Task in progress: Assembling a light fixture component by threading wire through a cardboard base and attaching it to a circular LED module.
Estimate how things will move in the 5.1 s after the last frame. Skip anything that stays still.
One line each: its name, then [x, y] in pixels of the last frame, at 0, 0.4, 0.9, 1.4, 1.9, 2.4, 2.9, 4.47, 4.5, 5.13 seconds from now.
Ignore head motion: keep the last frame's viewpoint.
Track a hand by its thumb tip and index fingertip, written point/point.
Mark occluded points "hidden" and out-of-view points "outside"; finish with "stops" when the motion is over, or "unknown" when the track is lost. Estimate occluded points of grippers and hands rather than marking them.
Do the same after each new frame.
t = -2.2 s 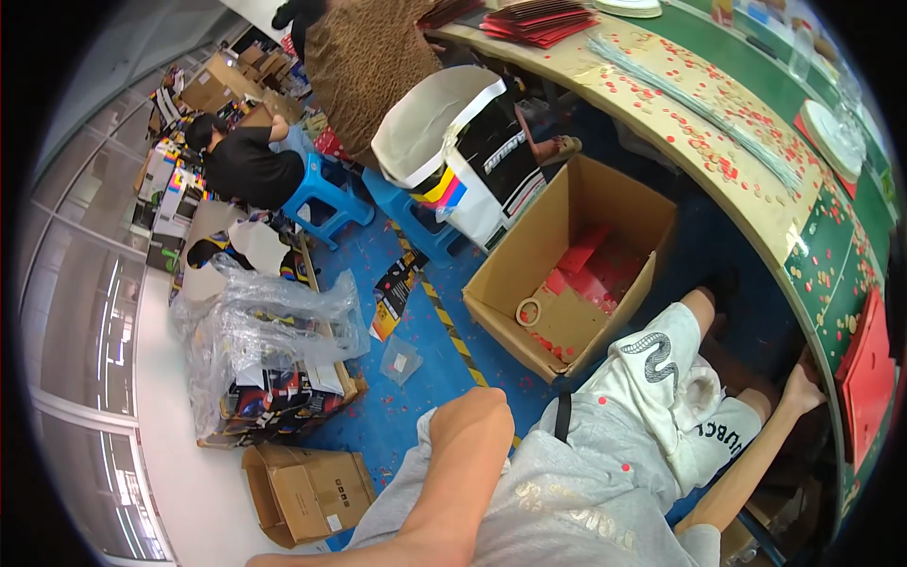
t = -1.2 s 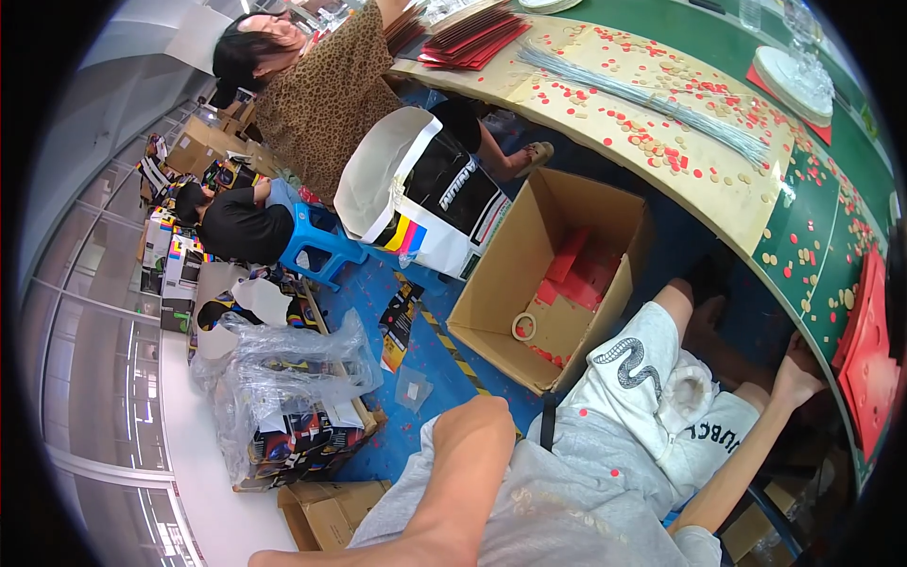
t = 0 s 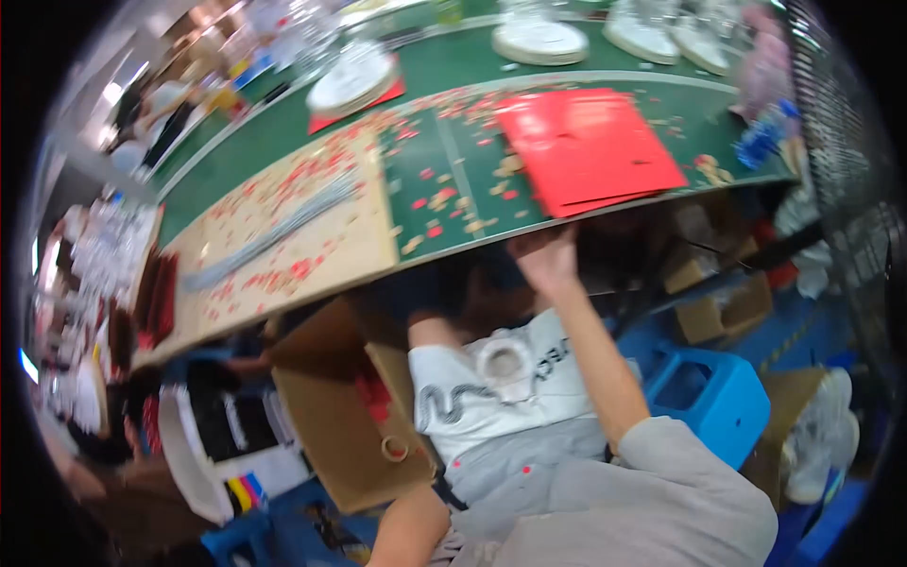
clear lamp with round white base: [540, 37] [540, 37] [540, 37] [540, 37] [540, 37] [581, 10] outside [512, 349] stops
right hand: [577, 212]/[534, 204] [557, 233]/[529, 233] [532, 320]/[522, 323] [522, 334]/[516, 336] [572, 155]/[561, 168] outside outside [509, 443]/[491, 411] [498, 447]/[477, 414] [530, 448]/[496, 424]

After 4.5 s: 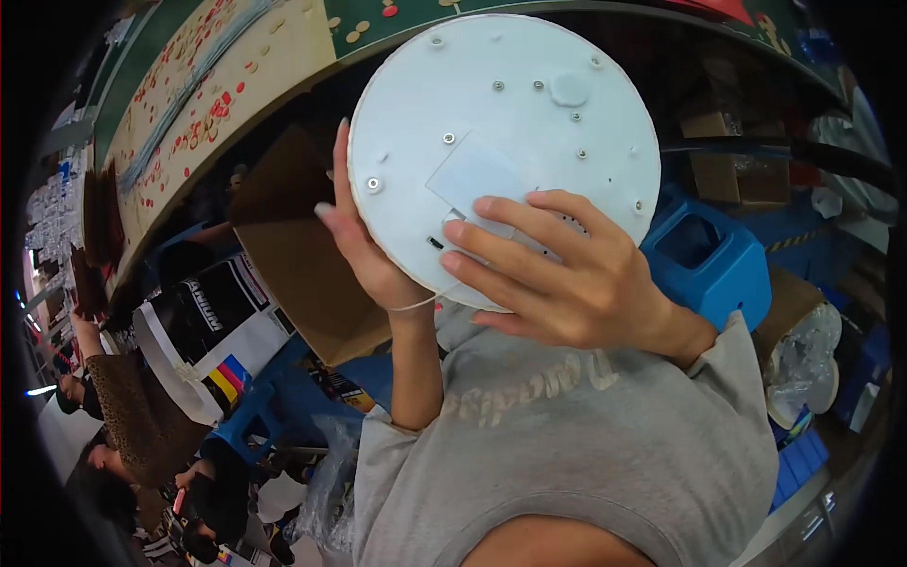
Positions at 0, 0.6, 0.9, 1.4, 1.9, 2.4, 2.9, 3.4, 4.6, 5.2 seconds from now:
clear lamp with round white base: [503, 162] [492, 143] [517, 129] [523, 121] [486, 140] [491, 140] [492, 82] [478, 69] [459, 70] [473, 63]
red and brown die-cut cardboard sheet: [723, 7] [723, 7] [723, 7] [723, 7] outside [772, 5] [519, 184] [517, 160] [515, 157] [497, 163]
left hand: [326, 194]/[346, 123] [459, 362]/[462, 357] [368, 221]/[364, 236] [378, 227]/[359, 167] [391, 258]/[382, 205] [408, 245]/[385, 188] [330, 276]/[386, 213] [369, 291]/[384, 227] [378, 276]/[379, 235] [404, 258]/[404, 211]
right hand: [486, 304]/[454, 260] [530, 305]/[482, 274] [547, 290]/[520, 239] [571, 287]/[540, 221] outside unknown

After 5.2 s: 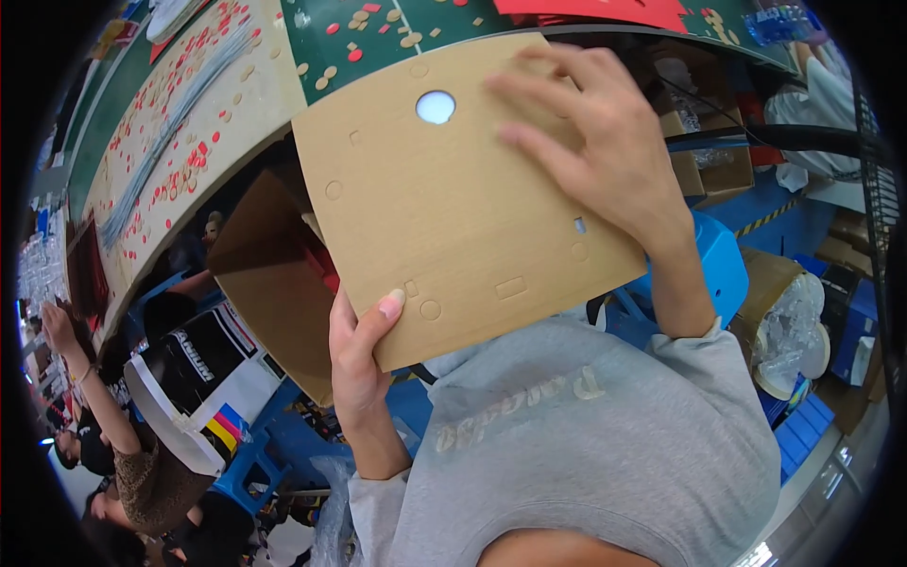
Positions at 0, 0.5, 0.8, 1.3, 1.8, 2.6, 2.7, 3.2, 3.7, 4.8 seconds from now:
clear lamp with round white base: [435, 108] [421, 129] [420, 131] [418, 132] [413, 106] [413, 112] [414, 106] [426, 111] [418, 110] [445, 130]
red and brown die-cut cardboard sheet: [465, 201] [445, 221] [441, 224] [439, 224] [438, 201] [461, 202] [459, 193] [470, 197] [450, 202] [442, 212]
left hand: [387, 297]/[381, 252] [349, 226]/[307, 172] [361, 212]/[316, 146] [352, 227]/[286, 171] [433, 299]/[326, 182] [463, 322]/[442, 238] [469, 316]/[450, 236] [441, 290]/[458, 241] [408, 248]/[401, 221] [477, 268]/[439, 219]
right hand: [521, 134]/[495, 67] [506, 194]/[471, 119] [504, 198]/[468, 119] [501, 189]/[466, 112] [559, 267]/[534, 167] [566, 246]/[574, 211] [546, 278]/[529, 226] [526, 337]/[556, 308] [536, 148]/[518, 96] [271, 33]/[271, 28]

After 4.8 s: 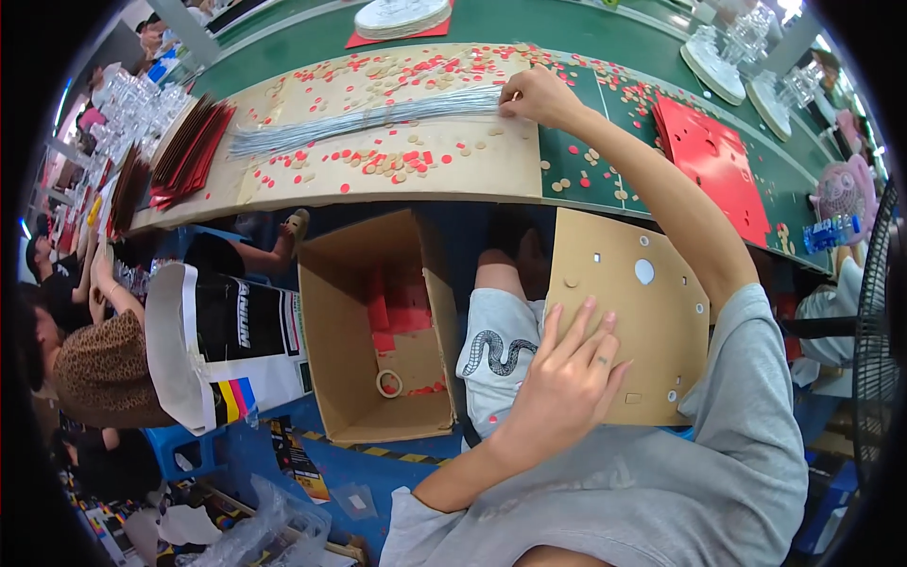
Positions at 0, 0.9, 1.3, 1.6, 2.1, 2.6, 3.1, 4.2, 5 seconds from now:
clear lamp with round white base: [643, 271] [630, 252] [631, 253] [631, 258] [628, 254] [619, 251] [618, 249] [637, 260] [656, 247]
thin silver wire tie: [489, 103] [737, 263] [831, 470] [673, 360] [691, 363] [672, 357] [681, 360] [762, 367] [722, 345]
left hand: [621, 365]/[616, 324] [608, 412]/[634, 330] [597, 398]/[644, 343] [596, 410]/[645, 359] [613, 411]/[649, 362] [618, 410]/[645, 360] [626, 415]/[642, 364] [639, 377]/[660, 339] [599, 358]/[598, 350]
right hand: [505, 108]/[503, 104] [821, 390]/[822, 376] [838, 490]/[835, 479] [693, 368]/[689, 354] [689, 384]/[682, 355] [693, 387]/[687, 349] [692, 397]/[685, 354] [681, 395]/[685, 357] [637, 392]/[648, 339]

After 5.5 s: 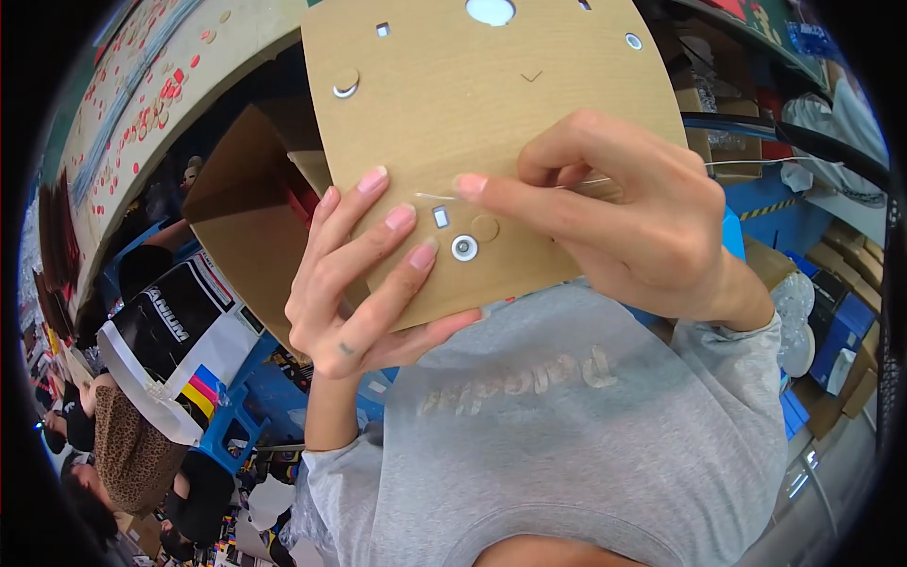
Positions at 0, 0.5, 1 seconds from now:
clear lamp with round white base: [489, 10] [507, 17] [513, 17]
thin silver wire tie: [584, 181] [542, 204] [518, 205]
left hand: [479, 306]/[431, 248] [487, 307]/[449, 249] [488, 304]/[450, 241]
right hand: [548, 219]/[479, 183] [571, 242]/[491, 208] [567, 257]/[476, 208]

